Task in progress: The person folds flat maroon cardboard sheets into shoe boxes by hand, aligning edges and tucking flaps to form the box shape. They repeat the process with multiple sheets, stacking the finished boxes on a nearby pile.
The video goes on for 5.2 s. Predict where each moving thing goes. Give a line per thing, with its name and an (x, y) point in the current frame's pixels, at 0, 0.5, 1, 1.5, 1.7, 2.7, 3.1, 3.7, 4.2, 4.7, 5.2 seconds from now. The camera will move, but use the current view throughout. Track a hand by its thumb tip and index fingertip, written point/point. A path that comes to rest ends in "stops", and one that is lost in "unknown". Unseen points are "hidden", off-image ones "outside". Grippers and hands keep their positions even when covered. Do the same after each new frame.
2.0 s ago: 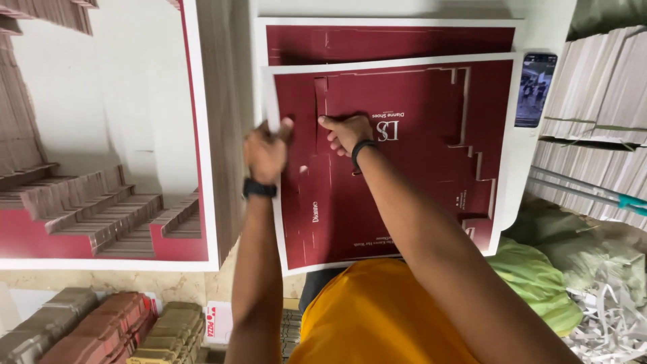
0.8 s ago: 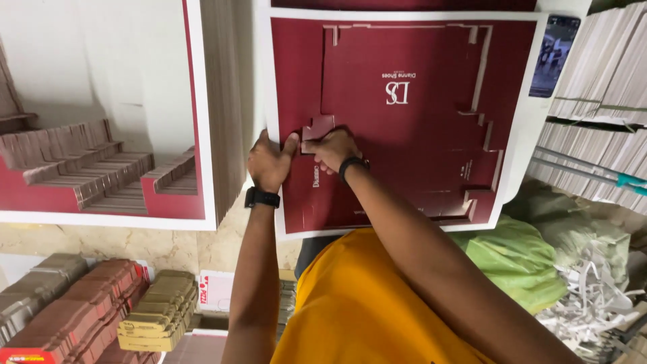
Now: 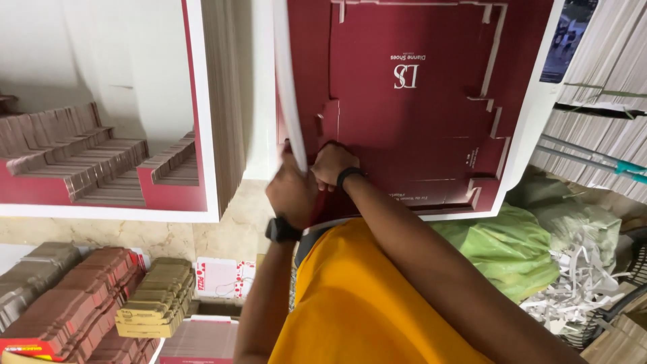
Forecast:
maroon cardboard offcut frame with white border: (305, 61) (299, 55) (299, 65) (304, 73) (305, 75) (311, 64) (297, 48) (296, 44) (313, 49) (376, 51) (305, 45)
left hand: (307, 167)/(293, 161) (300, 198)/(288, 203) (326, 202)/(307, 197) (327, 208)/(317, 202) (324, 210)/(303, 206) (315, 197)/(301, 205) (287, 148)/(271, 145) (286, 120)/(287, 128) (315, 144)/(302, 149) (320, 164)/(310, 169) (295, 128)/(294, 138)
right hand: (300, 168)/(315, 179) (310, 177)/(323, 189) (310, 206)/(336, 215) (313, 207)/(334, 211) (308, 206)/(334, 207) (315, 191)/(325, 202) (323, 202)/(329, 199) (327, 155)/(327, 173) (325, 155)/(328, 172) (328, 153)/(332, 169) (473, 179)/(482, 170)

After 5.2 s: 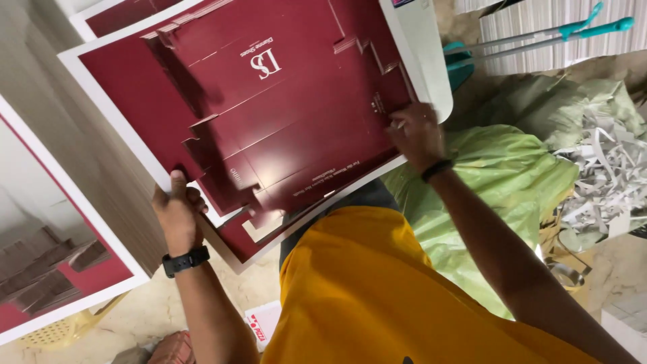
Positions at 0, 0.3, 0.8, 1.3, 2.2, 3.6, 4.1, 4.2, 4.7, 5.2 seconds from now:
maroon die-cut shoe box blanks: (288, 106) (283, 105) (286, 108) (289, 112) (272, 83) stops
maroon cardboard offcut frame with white border: (133, 101) (123, 97) (133, 101) (132, 88) (125, 63) outside outside outside outside outside
left hand: (173, 171)/(181, 179) (169, 171)/(178, 179) (162, 167)/(171, 178) (150, 159)/(159, 172) (178, 173)/(169, 190) outside outside outside outside/(1, 345) outside
right hand: (383, 127)/(387, 114) (400, 138)/(411, 100) (405, 138)/(413, 110) (432, 109)/(448, 80) (426, 113)/(429, 91) outside outside outside outside outside

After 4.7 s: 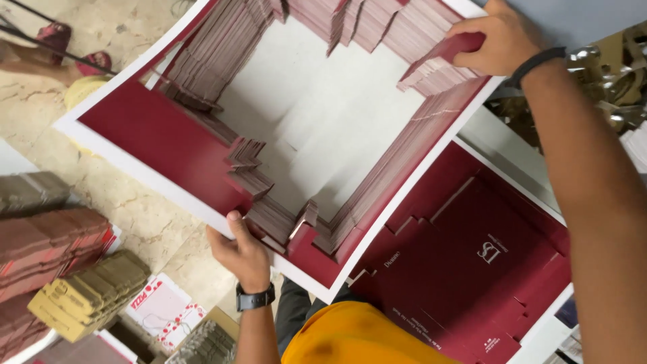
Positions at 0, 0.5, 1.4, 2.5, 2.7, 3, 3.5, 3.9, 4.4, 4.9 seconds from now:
maroon cardboard offcut frame with white border: (152, 136) (175, 145) (182, 144) (178, 138) (181, 140) (180, 140) (181, 142) (182, 134) (188, 125) (188, 125)
left hand: (230, 217)/(236, 232) (225, 212)/(235, 215) (214, 218)/(219, 226) (296, 229)/(302, 228) (301, 229)/(306, 224) (308, 231)/(306, 234) (303, 230)/(313, 224) (304, 226)/(312, 229) (301, 225)/(313, 229) (284, 271)/(295, 211)
right hand: (459, 62)/(450, 39) (456, 58)/(449, 37) (458, 59)/(448, 34) (461, 56)/(457, 27) (462, 60)/(453, 29) (459, 62)/(448, 35) (450, 62)/(440, 40) (449, 61)/(441, 37) (453, 71)/(455, 22) (437, 329)/(452, 314)

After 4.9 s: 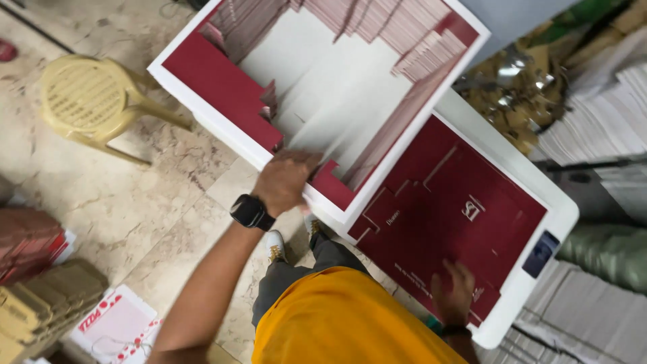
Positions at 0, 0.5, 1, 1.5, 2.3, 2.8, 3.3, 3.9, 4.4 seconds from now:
maroon die-cut shoe box blanks: (450, 233) (450, 233) (450, 233) (445, 230) (461, 235) (464, 234) (508, 237) (392, 217) outside
left hand: (309, 209)/(320, 153) (282, 171)/(285, 176) (370, 263)/(371, 241) (352, 235)/(344, 225) (397, 246)/(386, 247) (407, 252)/(398, 247) (495, 319)/(487, 309) outside outside
right hand: (436, 274)/(447, 259) outside/(412, 355) (442, 344)/(457, 339) (456, 311)/(463, 315) (491, 306)/(478, 305) (492, 305)/(487, 310) (507, 286)/(498, 284) (378, 181)/(386, 186) unknown

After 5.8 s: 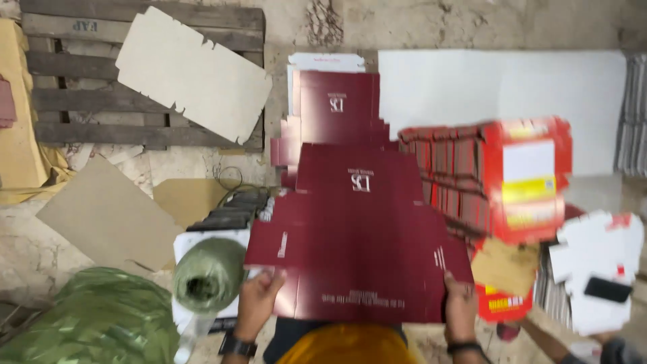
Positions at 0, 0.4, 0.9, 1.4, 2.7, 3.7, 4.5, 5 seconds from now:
maroon die-cut shoe box blanks: (359, 233) (357, 166) (340, 130) (338, 126) (338, 117) (330, 120) (330, 120) hidden
left hand: (284, 274)/(273, 292) (290, 184)/(284, 200) (294, 175)/(287, 181) (282, 171)/(272, 142) (278, 165)/(275, 135) (294, 169)/(273, 150) (293, 360)/(288, 348) outside
right hand: (450, 274)/(453, 292) (443, 184)/(449, 200) (392, 175)/(393, 186) (393, 183)/(404, 191) (395, 168)/(391, 135) (393, 166)/(407, 160) unknown

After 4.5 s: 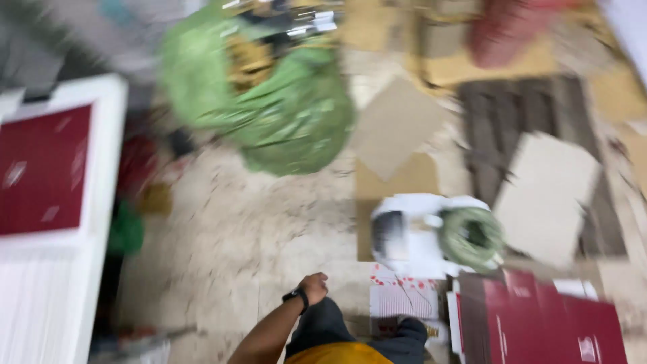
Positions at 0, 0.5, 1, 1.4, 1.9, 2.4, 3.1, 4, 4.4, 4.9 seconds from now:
left hand: (321, 286)/(326, 278) (211, 295)/(213, 292) (131, 251)/(135, 254) (84, 228)/(86, 239) (74, 228)/(83, 225) (85, 230)/(96, 244) (65, 232)/(81, 240) (72, 228)/(85, 235) (50, 222)/(58, 230) (68, 228)/(77, 232)

